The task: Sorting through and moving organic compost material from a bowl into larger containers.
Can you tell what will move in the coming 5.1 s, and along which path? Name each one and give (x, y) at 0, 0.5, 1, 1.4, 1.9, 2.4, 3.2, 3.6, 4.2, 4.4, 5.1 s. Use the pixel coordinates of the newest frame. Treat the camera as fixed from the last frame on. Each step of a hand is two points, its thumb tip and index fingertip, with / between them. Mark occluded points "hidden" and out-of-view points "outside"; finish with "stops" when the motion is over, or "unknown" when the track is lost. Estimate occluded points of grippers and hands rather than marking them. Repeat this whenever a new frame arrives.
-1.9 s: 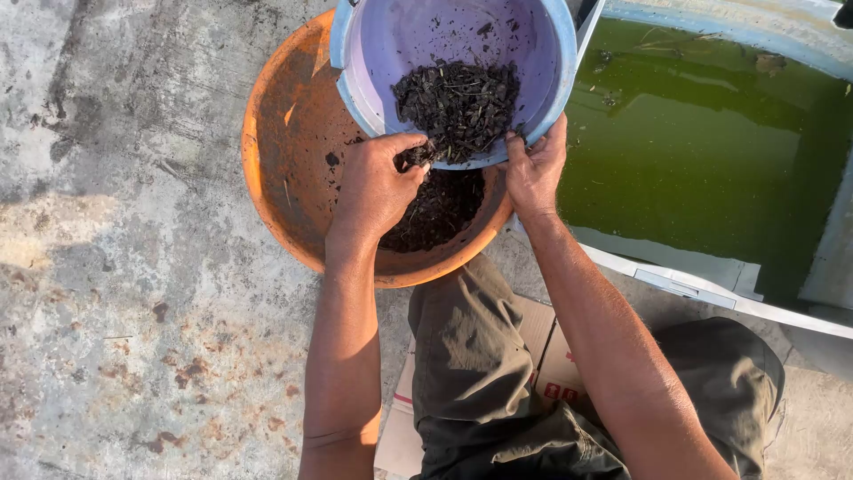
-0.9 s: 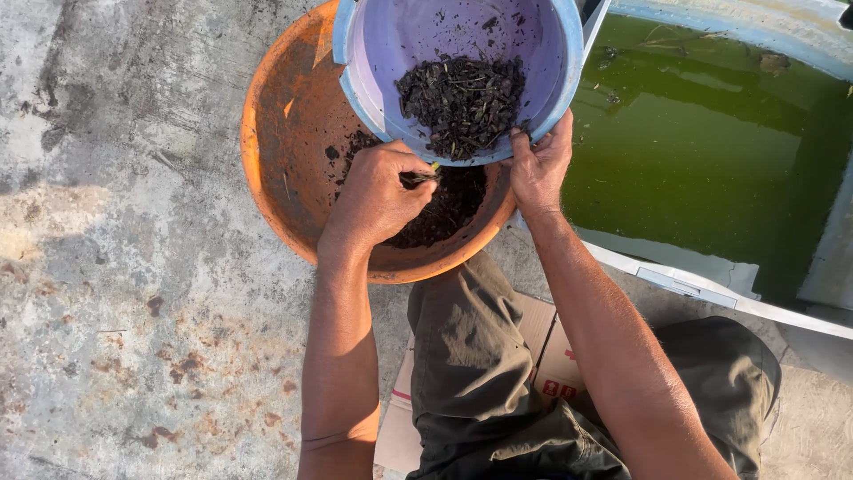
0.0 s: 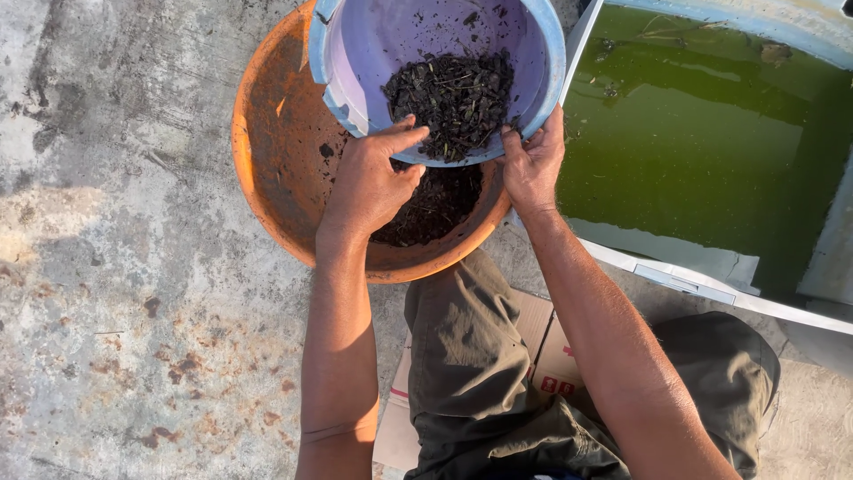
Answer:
purple plastic bowl with blue rim: (439, 53) (425, 60) (423, 63) (429, 59) (446, 49) (447, 50) (447, 50) (444, 51) (439, 52) (430, 56) (417, 64)
dark leafy compost: (450, 103) (452, 100) (450, 102) (450, 106) (420, 147) (408, 160) (408, 168) (396, 151) (454, 99) stops
left hand: (422, 168)/(428, 128) (465, 134)/(407, 77) (481, 142)/(478, 94) (455, 118)/(457, 96) (427, 156)/(433, 130) (412, 164)/(428, 141) (403, 168)/(420, 147) (415, 150)/(414, 125) (405, 165)/(414, 128) (421, 148)/(408, 96) (481, 133)/(453, 66)

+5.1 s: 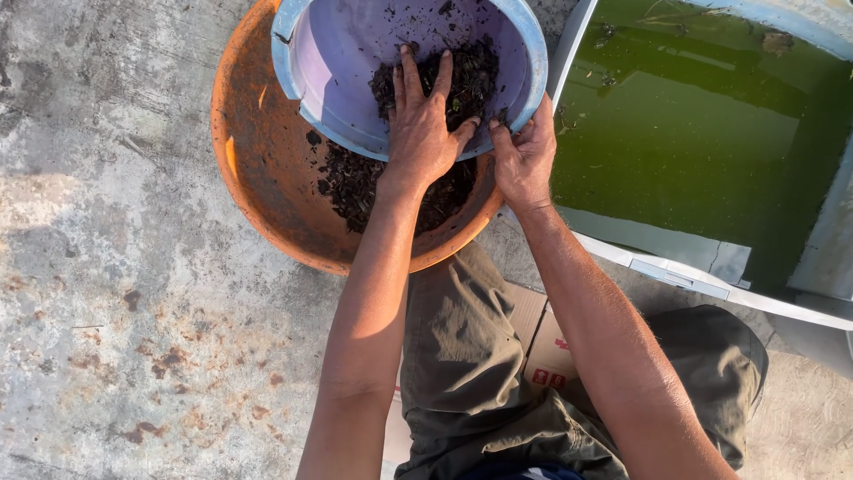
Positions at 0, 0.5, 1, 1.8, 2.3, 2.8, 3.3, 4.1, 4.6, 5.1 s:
purple plastic bowl with blue rim: (409, 52) (409, 56) (427, 42) (435, 39) (436, 39) (431, 37) (430, 40) (417, 46) (417, 49) (424, 46)
dark leafy compost: (446, 88) (449, 99) (426, 119) (410, 147) (415, 141) (383, 157) (450, 85) (443, 88) (446, 108) (427, 106)
left hand: (475, 125)/(446, 53) (444, 125)/(448, 95) (442, 126)/(445, 103) (430, 155)/(434, 128) (437, 142)/(432, 124) (389, 159)/(403, 141) (415, 163)/(426, 123) (462, 143)/(437, 97) (439, 153)/(459, 127) (427, 112)/(432, 78)
right hand: (497, 122)/(522, 79) (495, 123)/(521, 79) (505, 116)/(537, 74) (510, 116)/(546, 76) (510, 115)/(546, 72) stops

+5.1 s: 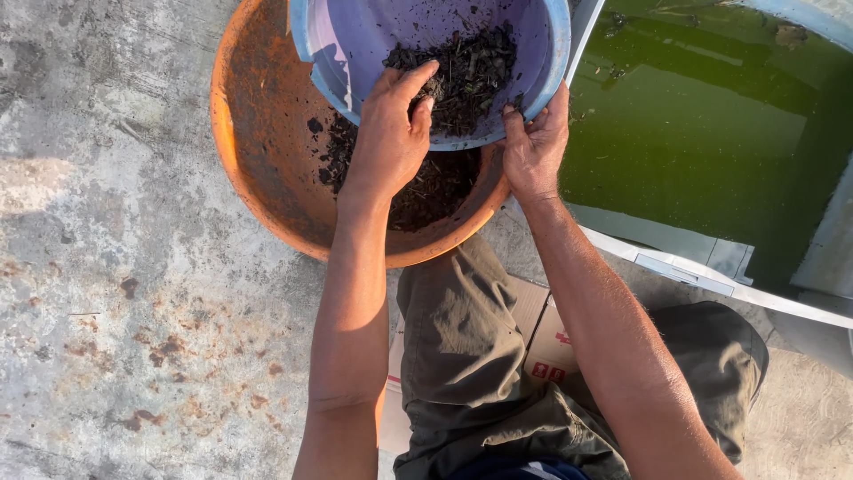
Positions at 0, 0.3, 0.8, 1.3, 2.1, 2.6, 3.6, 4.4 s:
purple plastic bowl with blue rim: (431, 35) (444, 32) (444, 34) (443, 35) (441, 39) (429, 40) (419, 50) (441, 48)
dark leafy compost: (433, 96) (426, 141) (418, 142) (388, 137) (459, 76) (453, 76) (449, 92) (407, 131)
left hand: (433, 102)/(439, 67) (443, 150)/(441, 133) (444, 142)/(445, 130) (390, 138)/(403, 113) (407, 147)/(427, 129) (429, 135)/(413, 88) (455, 109)/(451, 86) (415, 142)/(405, 111)

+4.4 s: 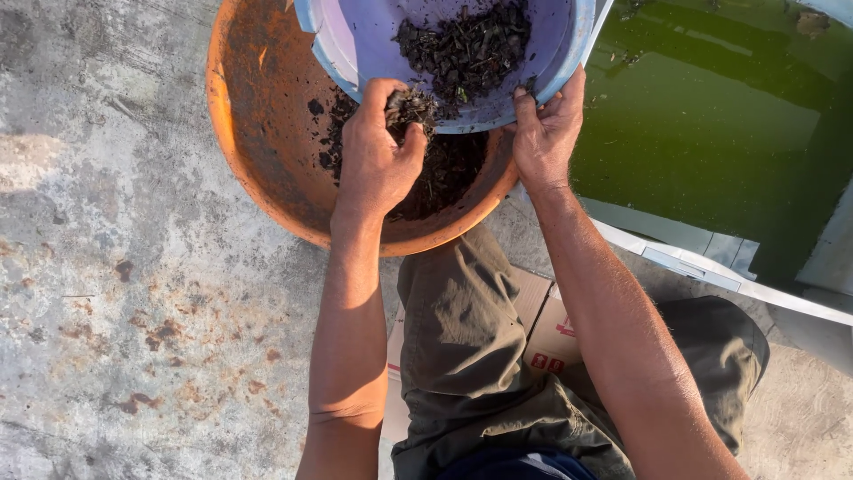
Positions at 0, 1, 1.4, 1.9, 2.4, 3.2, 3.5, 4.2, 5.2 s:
purple plastic bowl with blue rim: (445, 24) (439, 26) (453, 23) (451, 22) (443, 19) (452, 20) (452, 19) (437, 20) (423, 27)
dark leafy compost: (409, 112) (394, 94) (417, 123) (421, 130) (411, 129) (408, 149) (436, 164) (454, 61) (457, 64)
left hand: (417, 125)/(407, 91) (401, 101)/(387, 67) (428, 128)/(421, 101) (419, 134)/(424, 93) (420, 138)/(416, 116) (399, 152)/(410, 126) (419, 164)/(431, 141) (428, 121)/(415, 71) (461, 103)/(453, 64)
right hand: (524, 93)/(561, 49) (522, 91)/(557, 48) (527, 87)/(572, 45) (526, 86)/(566, 46) (519, 91)/(557, 43) (523, 91)/(561, 44) (521, 91)/(562, 44) (518, 90)/(549, 45) (510, 92)/(537, 44)

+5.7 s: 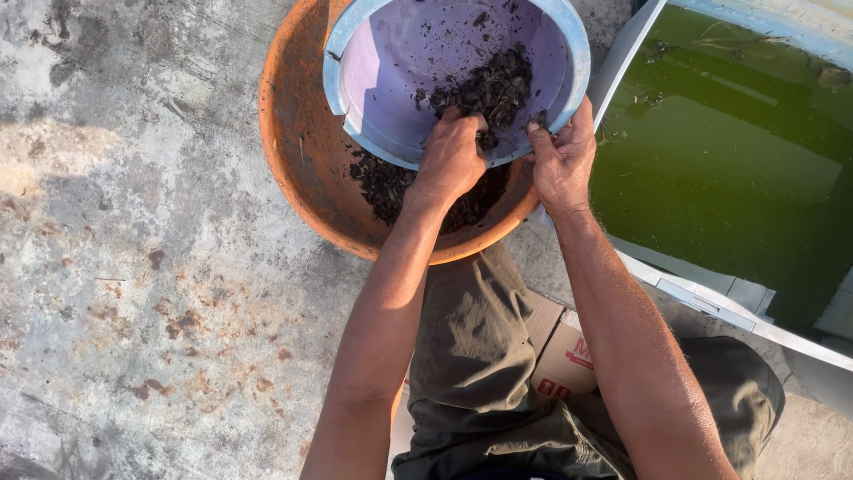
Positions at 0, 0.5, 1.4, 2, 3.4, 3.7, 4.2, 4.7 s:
dark leafy compost: (482, 120) (444, 145) (432, 164) (486, 96) (457, 111) (445, 138) (393, 136) (412, 161)
left hand: (468, 148)/(483, 129) (466, 145)/(456, 135) (450, 160)/(453, 148) (450, 161)/(439, 95) (467, 111)/(462, 95) (442, 137)/(465, 121) (416, 130)/(413, 109) (418, 166)/(439, 137)
right hand: (534, 124)/(564, 80) (540, 119)/(576, 79) (540, 122)/(582, 81) (539, 123)/(573, 81) (534, 121)/(559, 81) (536, 119)/(567, 78) stops

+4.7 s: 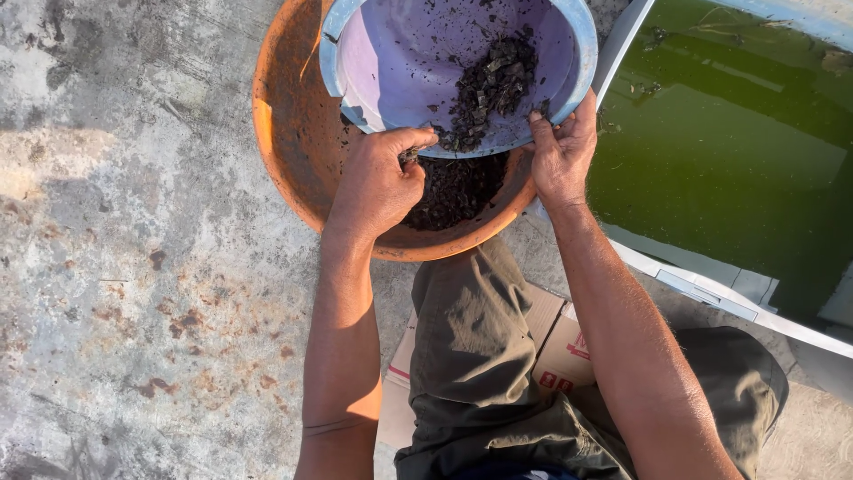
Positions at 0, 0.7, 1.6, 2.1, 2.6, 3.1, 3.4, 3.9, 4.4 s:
dark leafy compost: (409, 157) (488, 92) (495, 80) (470, 95) (434, 129) (426, 144) (416, 152) (419, 161) (433, 169)
left hand: (414, 162)/(436, 133) (437, 156)/(417, 96) (502, 116)/(488, 77) (474, 96)/(466, 83) (450, 130)/(442, 119) (434, 148)/(422, 153) (430, 157)/(415, 161) (438, 164)/(427, 165) (438, 174)/(442, 167)

